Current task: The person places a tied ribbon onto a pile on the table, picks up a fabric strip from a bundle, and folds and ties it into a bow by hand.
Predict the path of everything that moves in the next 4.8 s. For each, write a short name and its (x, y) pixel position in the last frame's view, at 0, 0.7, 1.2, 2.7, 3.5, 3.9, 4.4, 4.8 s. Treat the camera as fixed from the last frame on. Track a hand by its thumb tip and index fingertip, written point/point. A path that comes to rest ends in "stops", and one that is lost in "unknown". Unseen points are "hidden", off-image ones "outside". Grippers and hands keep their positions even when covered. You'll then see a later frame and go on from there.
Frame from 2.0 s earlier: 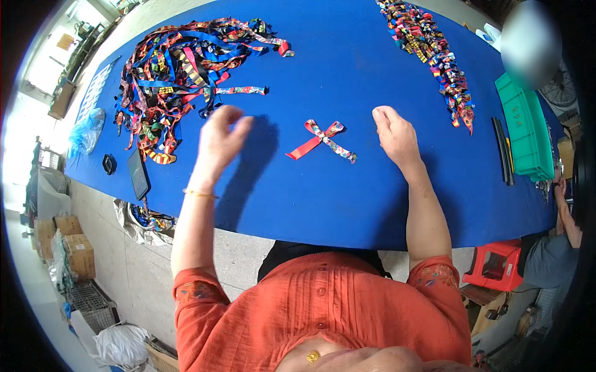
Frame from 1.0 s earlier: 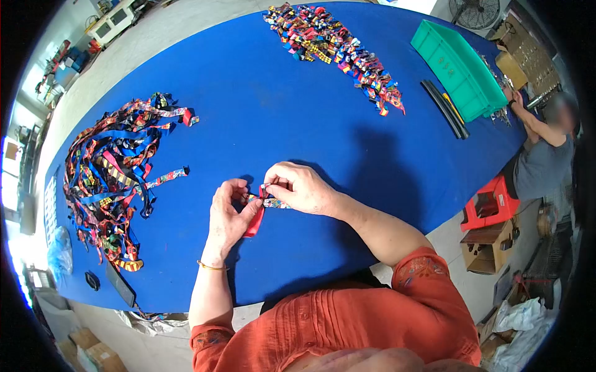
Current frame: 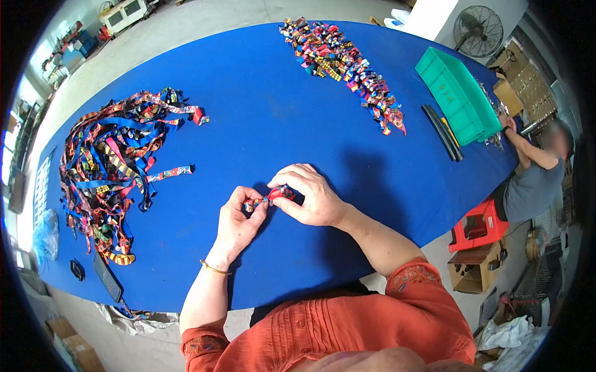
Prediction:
red and floral ribbon bow: (268, 198) (270, 202) (324, 109) (324, 70) stops
left hand: (265, 204)/(259, 202) (271, 208)/(263, 202) (266, 207)/(256, 187) (266, 207)/(263, 189) (263, 209)/(260, 191) (251, 205)/(248, 195) (155, 194)/(141, 193) (202, 186)/(201, 178)
right hand: (280, 199)/(278, 187) (279, 201)/(281, 197) (338, 102)/(339, 101) (331, 64)/(333, 60) (303, 109)/(302, 102) (285, 197)/(273, 181) stops

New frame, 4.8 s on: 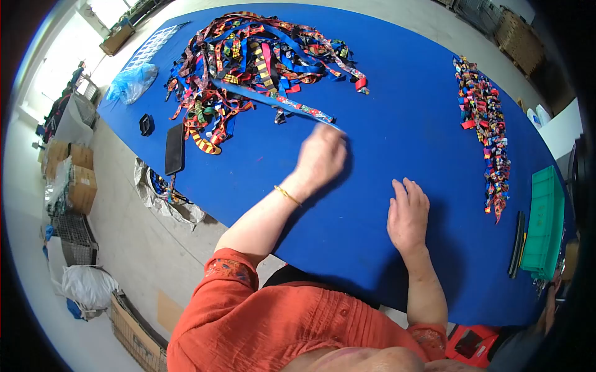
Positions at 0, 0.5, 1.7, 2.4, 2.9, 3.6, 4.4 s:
blue and black fabric strip: (270, 100) (355, 157) (437, 195) (425, 178) (406, 176) (394, 170) (386, 165)
left hand: (340, 143)/(343, 135) (379, 194)/(390, 190) (370, 172)/(362, 177) (335, 134)/(331, 140) (318, 128)/(313, 130) (315, 130)/(303, 118) (351, 158)/(356, 153)
right hand: (395, 201)/(400, 180) (391, 206)/(387, 194) (495, 202)/(485, 199) (495, 199)/(483, 194) (486, 190)/(475, 187) (385, 313)/(399, 303) (397, 173)/(400, 169)

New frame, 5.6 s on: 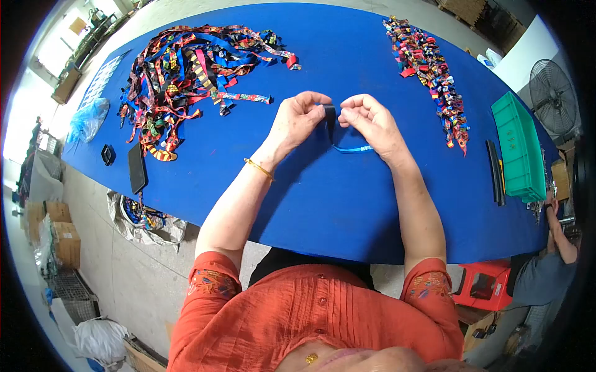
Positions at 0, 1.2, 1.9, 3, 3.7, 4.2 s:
blue and black fabric strip: (332, 128) (324, 141) (336, 130) (321, 122) (319, 121) (321, 115)
left hand: (326, 108)/(325, 105) (328, 122)/(327, 122) (334, 123)/(334, 125) (308, 101)/(313, 110) (302, 98)/(307, 107) (292, 95)/(296, 103)
right hand: (344, 111)/(344, 109) (332, 124)/(333, 120) (340, 116)/(342, 113) (333, 133)/(329, 127) (331, 138)/(326, 142) (336, 130)/(335, 118)

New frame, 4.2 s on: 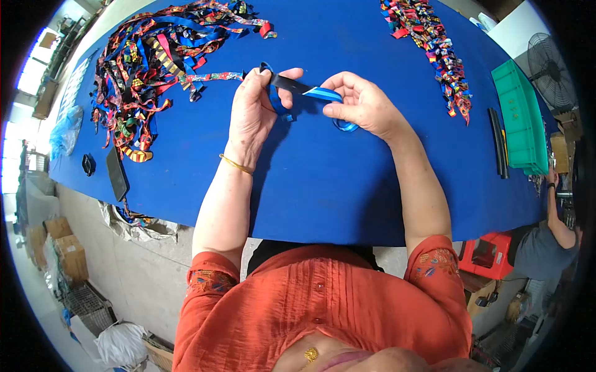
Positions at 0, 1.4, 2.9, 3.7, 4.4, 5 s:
blue and black fabric strip: (303, 90) (313, 104) (320, 100) (316, 92) (315, 100) (313, 113)
left hand: (265, 69)/(270, 78) (310, 92)/(314, 100) (312, 95)/(315, 101) (306, 91)/(306, 101) (300, 83)/(305, 82) (304, 89)/(308, 96)
right hand: (323, 106)/(320, 91) (329, 89)/(325, 82) (332, 82)/(336, 73) (329, 88)/(331, 92) (353, 71)/(358, 55) (557, 165)/(538, 175)

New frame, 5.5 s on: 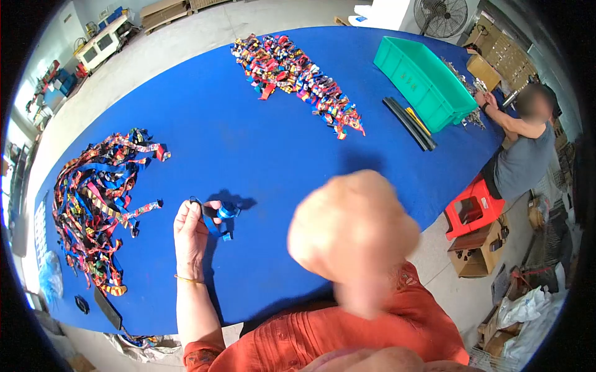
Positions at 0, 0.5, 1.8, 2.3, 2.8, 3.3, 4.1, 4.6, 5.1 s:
blue and black fabric strip: (218, 217) (213, 213) (214, 228) (195, 211) (189, 211) (196, 217) (206, 216) (208, 216) (210, 215)
left hand: (194, 203)/(201, 207) (187, 205)/(197, 202) (206, 214)/(211, 219) (179, 205)/(185, 207) (166, 206)/(175, 206) (171, 209)/(180, 209) (190, 211)/(194, 212) (198, 212)/(200, 210) (199, 210)/(203, 209)
right hand: (366, 263)/(335, 278) (210, 187)/(202, 174) (203, 201)/(207, 204) (210, 217)/(203, 208) (211, 217)/(204, 201) (212, 199)/(207, 195) (208, 200)/(203, 201) (211, 197)/(203, 193) (206, 205)/(203, 194)

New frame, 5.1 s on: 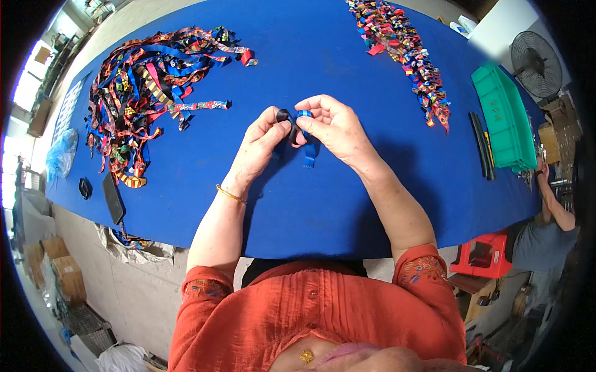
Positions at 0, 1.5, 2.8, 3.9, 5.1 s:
blue and black fabric strip: (298, 133) (304, 131) (308, 142) (300, 139) (311, 134)
left hand: (287, 123)/(292, 124) (307, 140)/(304, 140) (303, 136)/(302, 138) (301, 134)/(300, 136) (289, 122)/(293, 122)
right hand: (300, 120)/(299, 109) (304, 123)/(308, 111) (407, 135)/(405, 135) (309, 130)/(305, 128) (322, 131)/(314, 125)

